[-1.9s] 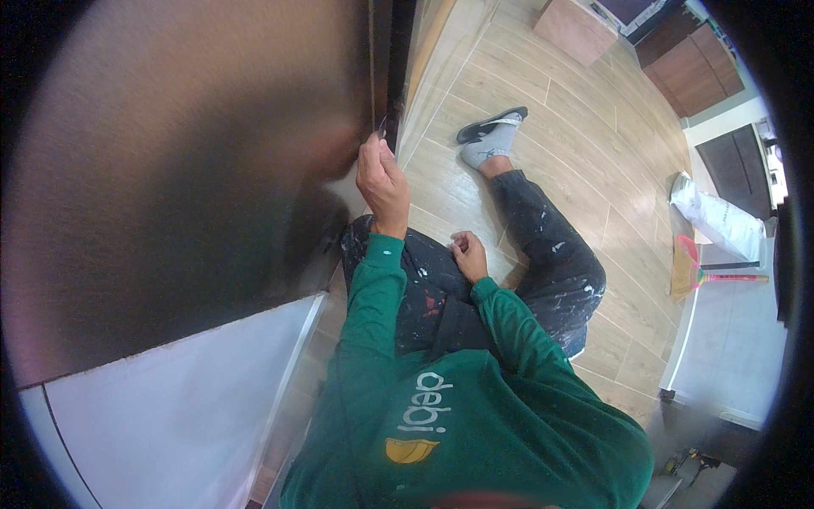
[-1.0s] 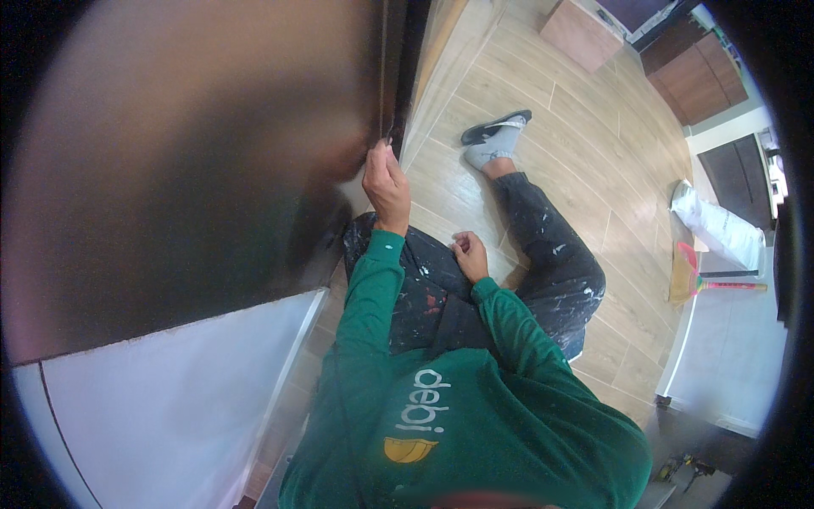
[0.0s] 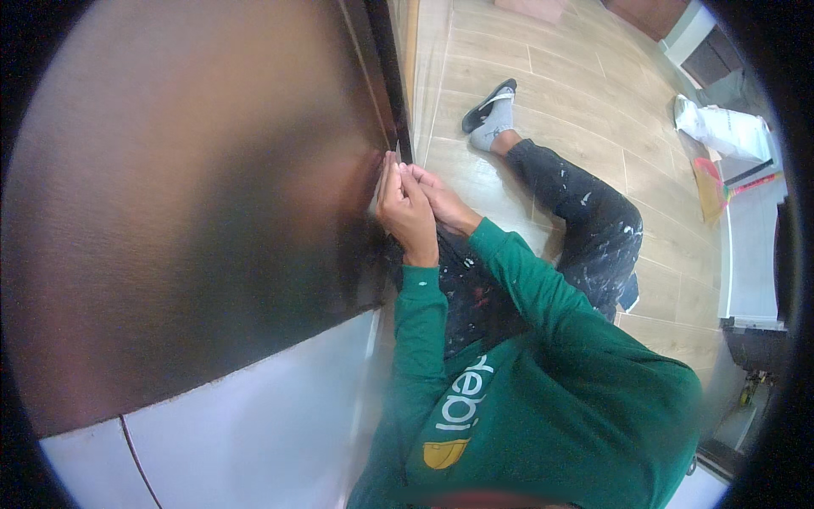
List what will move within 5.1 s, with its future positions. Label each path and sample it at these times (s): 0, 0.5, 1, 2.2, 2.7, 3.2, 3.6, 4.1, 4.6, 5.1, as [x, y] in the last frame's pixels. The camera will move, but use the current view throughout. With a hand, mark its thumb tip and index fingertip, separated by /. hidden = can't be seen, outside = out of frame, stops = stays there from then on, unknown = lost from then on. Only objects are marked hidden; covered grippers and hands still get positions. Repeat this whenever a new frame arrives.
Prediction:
small metal utility blade: [398, 157] [428, 166] hidden [450, 131] stops
left hand: [402, 167]/[394, 156] [404, 192]/[408, 181] [429, 187]/[449, 176] [438, 156]/[458, 148] stops
right hand: [403, 178]/[394, 179] [414, 171]/[408, 171] [435, 175]/[451, 176] [446, 142]/[460, 155] [445, 141]/[459, 154] [442, 144]/[455, 152] [442, 146]/[454, 152] [444, 143]/[456, 154] [444, 147]/[456, 157] [443, 151]/[452, 156]

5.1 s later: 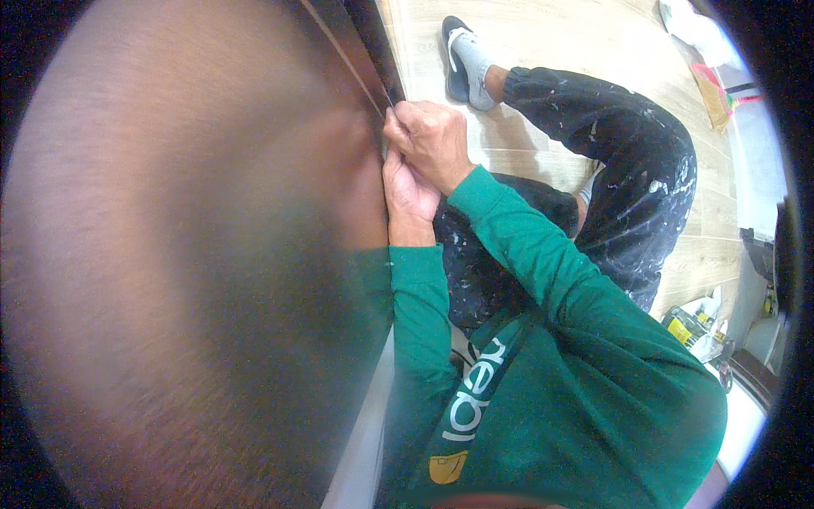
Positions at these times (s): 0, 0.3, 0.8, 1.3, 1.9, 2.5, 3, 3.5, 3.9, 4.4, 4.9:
small metal utility blade: [389, 101] [392, 104] [396, 99] [390, 93] [391, 89] [393, 90] [395, 92] [398, 99] [414, 136] [546, 45] [528, 90]
left hand: [387, 129]/[411, 113] [389, 133]/[413, 117] [389, 129]/[410, 110] [387, 124]/[407, 105] [391, 122]/[413, 103] [393, 122]/[415, 104] [394, 124]/[417, 107] [398, 129]/[420, 112] [397, 154]/[423, 138] [367, 142]/[342, 138] [365, 124]/[300, 134]
right hand: [388, 122]/[403, 125] [390, 124]/[403, 126] [393, 116]/[415, 127] [389, 111]/[410, 120] [391, 110]/[410, 116] [393, 111]/[408, 114] [396, 114]/[411, 116] [400, 119]/[412, 121] [415, 145]/[431, 150] [541, 44]/[530, 55] [540, 73]/[540, 89]

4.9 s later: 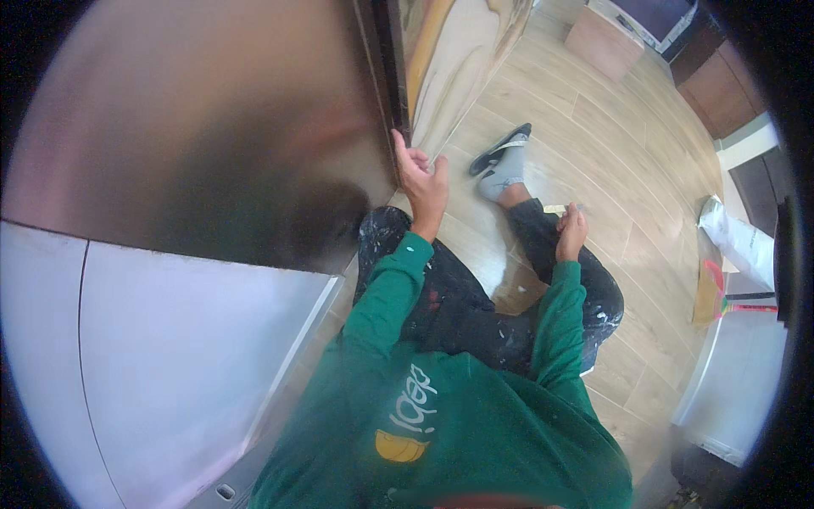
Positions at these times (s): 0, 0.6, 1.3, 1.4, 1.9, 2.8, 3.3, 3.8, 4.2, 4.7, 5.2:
small metal utility blade: [557, 209] [566, 210] [568, 217] stops
left hand: [442, 159]/[396, 133] [447, 166]/[403, 138] [439, 155]/[401, 130] [440, 155]/[401, 130] [445, 151]/[395, 124] [403, 133]/[395, 126] [397, 128]/[395, 128] [412, 141]/[404, 136] [403, 138]/[402, 134] [412, 142]/[406, 134] [422, 135]/[407, 122]

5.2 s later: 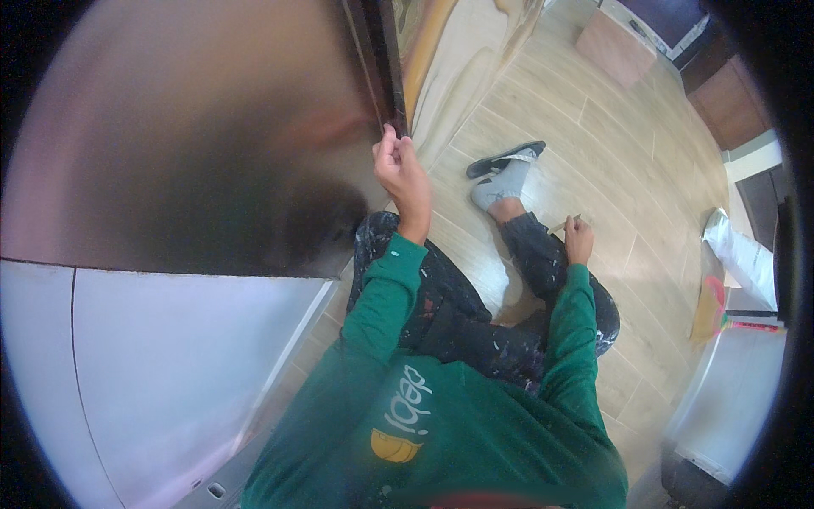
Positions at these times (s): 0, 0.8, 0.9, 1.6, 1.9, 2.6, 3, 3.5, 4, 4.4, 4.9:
left hand: [404, 140]/[391, 126] [421, 153]/[394, 131] [421, 151]/[394, 129] [427, 153]/[393, 132] [429, 150]/[395, 127] [408, 152]/[384, 137] [423, 147]/[391, 127] [396, 144]/[386, 126] [387, 127]/[383, 129] [378, 121]/[373, 132] [380, 115]/[376, 124]

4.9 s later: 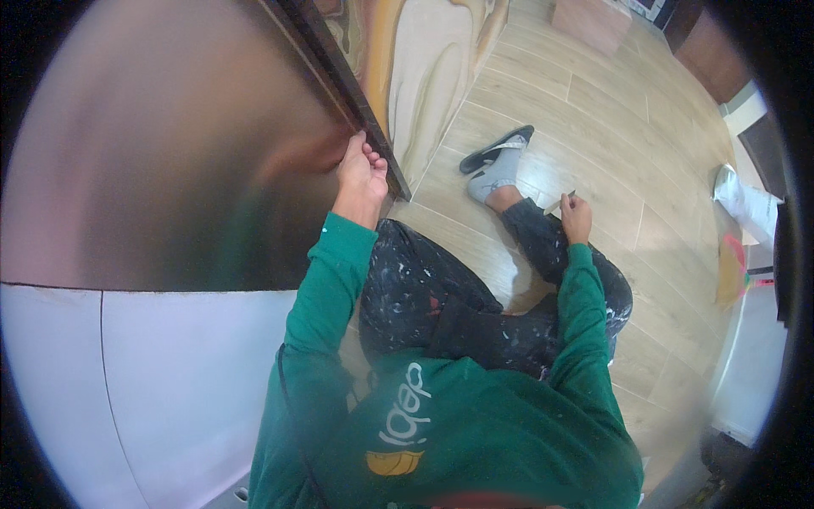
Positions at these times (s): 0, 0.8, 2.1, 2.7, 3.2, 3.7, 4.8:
left hand: [361, 128]/[359, 137] [364, 133]/[363, 139] [364, 137]/[363, 141] [358, 130]/[358, 133] [381, 154]/[373, 144] [374, 137]/[367, 130] [384, 147]/[372, 137]

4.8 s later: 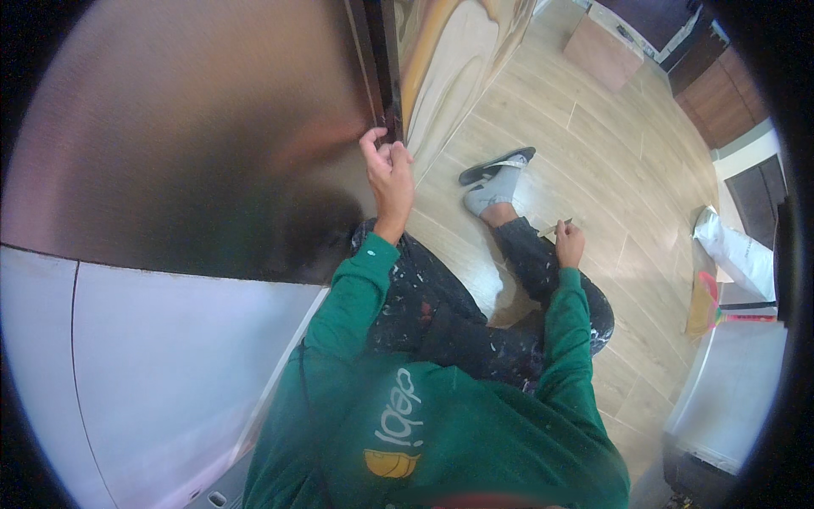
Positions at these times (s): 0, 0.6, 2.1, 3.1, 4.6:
left hand: [399, 147]/[387, 134] [401, 150]/[385, 133] [437, 152]/[393, 112] [425, 174]/[390, 144] [419, 156]/[390, 135]

